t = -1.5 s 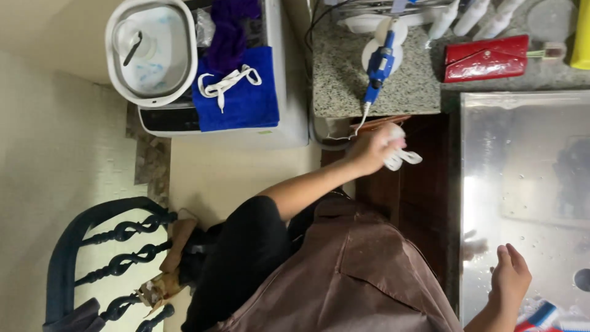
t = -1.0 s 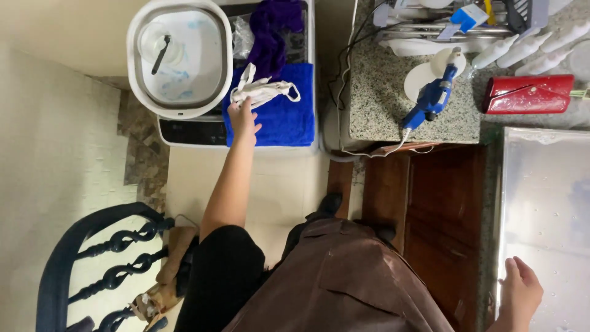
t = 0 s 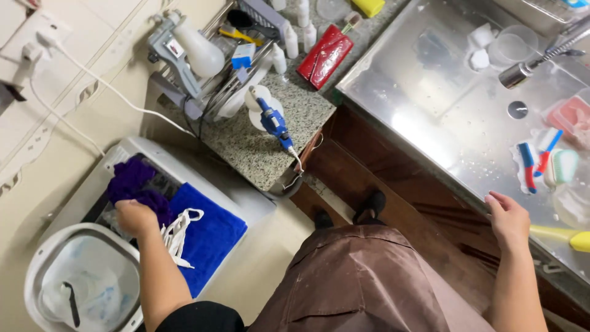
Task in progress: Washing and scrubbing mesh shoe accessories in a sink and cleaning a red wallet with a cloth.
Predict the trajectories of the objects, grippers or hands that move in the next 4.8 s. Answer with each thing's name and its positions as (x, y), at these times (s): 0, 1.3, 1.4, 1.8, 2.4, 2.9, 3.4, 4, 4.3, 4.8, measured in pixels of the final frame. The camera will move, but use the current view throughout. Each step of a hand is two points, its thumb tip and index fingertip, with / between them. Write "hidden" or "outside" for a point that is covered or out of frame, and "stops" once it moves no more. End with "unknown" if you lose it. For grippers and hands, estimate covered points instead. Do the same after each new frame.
glossy red wallet: (324, 57) (324, 57) (326, 54) (333, 52) (424, 61) (458, 56) (450, 63) (422, 73) (434, 77) (461, 74)
left hand: (134, 199)/(132, 204) (332, 63)/(314, 45) (329, 59)/(306, 38) (330, 63)/(323, 53) (413, 37)/(420, 39) (490, 61)/(477, 51) (493, 65)/(475, 56) (431, 83)/(422, 82) (465, 86)/(413, 54) (454, 83)/(438, 51)
right hand: (489, 197)/(493, 192) (532, 169)/(525, 165) (530, 177)/(524, 173) (493, 173)/(488, 169) (488, 151)/(486, 147) (485, 113)/(474, 104) (486, 103)/(471, 84) (486, 108)/(477, 115) (490, 101)/(473, 102) (534, 98)/(509, 94)

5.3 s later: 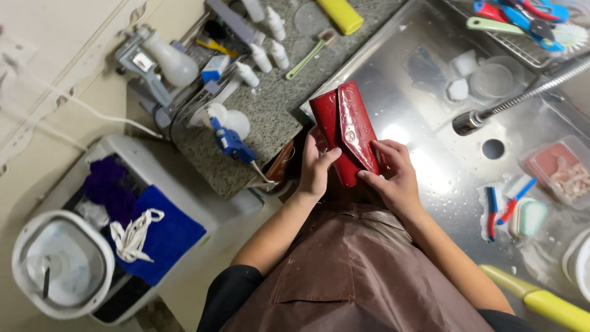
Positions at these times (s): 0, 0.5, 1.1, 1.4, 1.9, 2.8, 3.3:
glossy red wallet: (346, 132) (216, 218) (96, 326) (85, 302) (26, 256) (24, 250) (2, 301)
purple cloth: (110, 186) (110, 186) (106, 191) (76, 192) (86, 242) (128, 243) (84, 203)
left hand: (337, 150)/(327, 122) (215, 224)/(210, 203) (117, 325)/(114, 307) (112, 302)/(109, 286) (61, 260)/(67, 231) (21, 259)/(47, 222) (17, 308)/(26, 271)
right hand: (362, 173)/(372, 143) (265, 222)/(254, 200) (102, 213)/(99, 197) (61, 197)/(68, 187) (64, 260)/(46, 246) (116, 259)/(96, 259) (60, 216)/(63, 197)

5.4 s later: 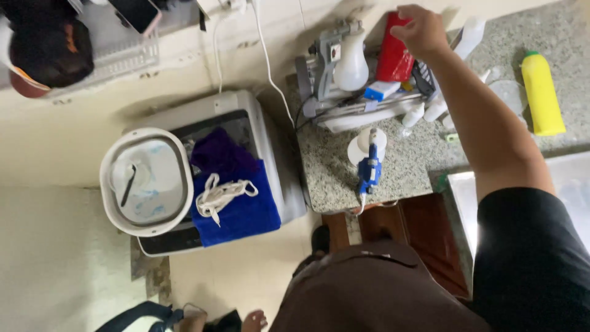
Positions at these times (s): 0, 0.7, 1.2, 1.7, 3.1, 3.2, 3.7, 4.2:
glossy red wallet: (397, 48) hidden hidden (434, 66) stops
left hand: (262, 304)/(263, 305) outside (350, 278)/(341, 289) (561, 303)/outside outside outside outside outside
right hand: (394, 28)/(401, 9) (445, 311)/(440, 307) outside outside outside outside outside outside

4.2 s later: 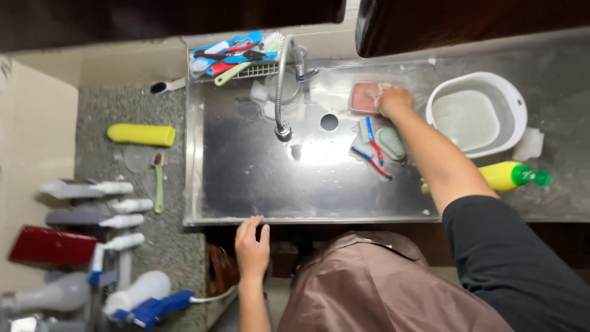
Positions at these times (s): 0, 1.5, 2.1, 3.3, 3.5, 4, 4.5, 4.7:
bunch of dirty beige shoelaces: (382, 94) (366, 96) (375, 58) (372, 49) (372, 47) (294, 121) (259, 175) (258, 172)
left hand: (268, 225)/(263, 216) (221, 239)/(219, 232) (225, 216)/(223, 209) (269, 183)/(268, 177) (265, 188)/(264, 183) (264, 163)/(251, 132) (244, 165)/(244, 161) (239, 167)/(239, 162)
right hand: (376, 100)/(388, 99) (367, 111)/(369, 95) (384, 46)/(386, 38) unknown

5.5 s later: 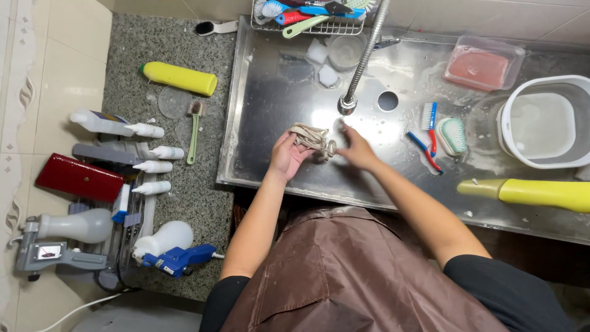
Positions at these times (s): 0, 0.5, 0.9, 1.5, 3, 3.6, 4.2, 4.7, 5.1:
bunch of dirty beige shoelaces: (313, 140) (329, 143) (329, 141) (330, 139) hidden (341, 140) (340, 144) (340, 147) (336, 148)
left hand: (293, 133)/(302, 127) (313, 127)/(320, 129) (326, 126)/(331, 133) (319, 125)/(321, 115) (342, 127)/(350, 126) (333, 120)/(342, 126) (325, 131)/(329, 130) (324, 135)/(324, 128) (329, 128)/(337, 135)
right hand: (340, 144)/(348, 121) (342, 125)/(332, 128) (331, 129)/(328, 136) (344, 139)/(341, 137) (348, 124)/(342, 123) (351, 131)/(339, 133) (359, 128)/(349, 130) (355, 136)/(356, 139) (344, 135)/(343, 134)

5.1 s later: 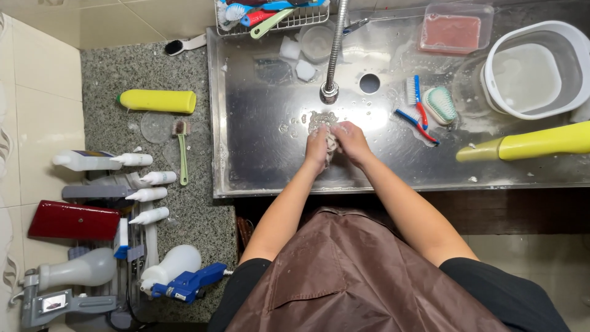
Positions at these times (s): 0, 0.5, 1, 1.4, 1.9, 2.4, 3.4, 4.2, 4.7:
bunch of dirty beige shoelaces: (330, 143) (331, 140) (331, 137) (332, 140) (323, 143) (320, 141) (300, 156) stops
single dirty beige shoelace: hidden hidden hidden hidden hidden hidden (338, 119) (369, 149) (359, 150)
left hand: (319, 124)/(328, 129) (328, 123)/(334, 132) (321, 123)/(325, 121) (306, 122)/(311, 128) (294, 126)/(293, 130) (311, 137)/(310, 139) (233, 140)/(240, 140) (334, 161)/(334, 142) (358, 157)/(357, 145)
right hand: (335, 128)/(334, 127) (338, 126)/(335, 133) (334, 137)/(336, 138) (351, 122)/(351, 132) (351, 147)/(352, 141) (342, 146)/(339, 131) (396, 110)/(397, 110) (373, 157)/(372, 141) (362, 150)/(356, 145)

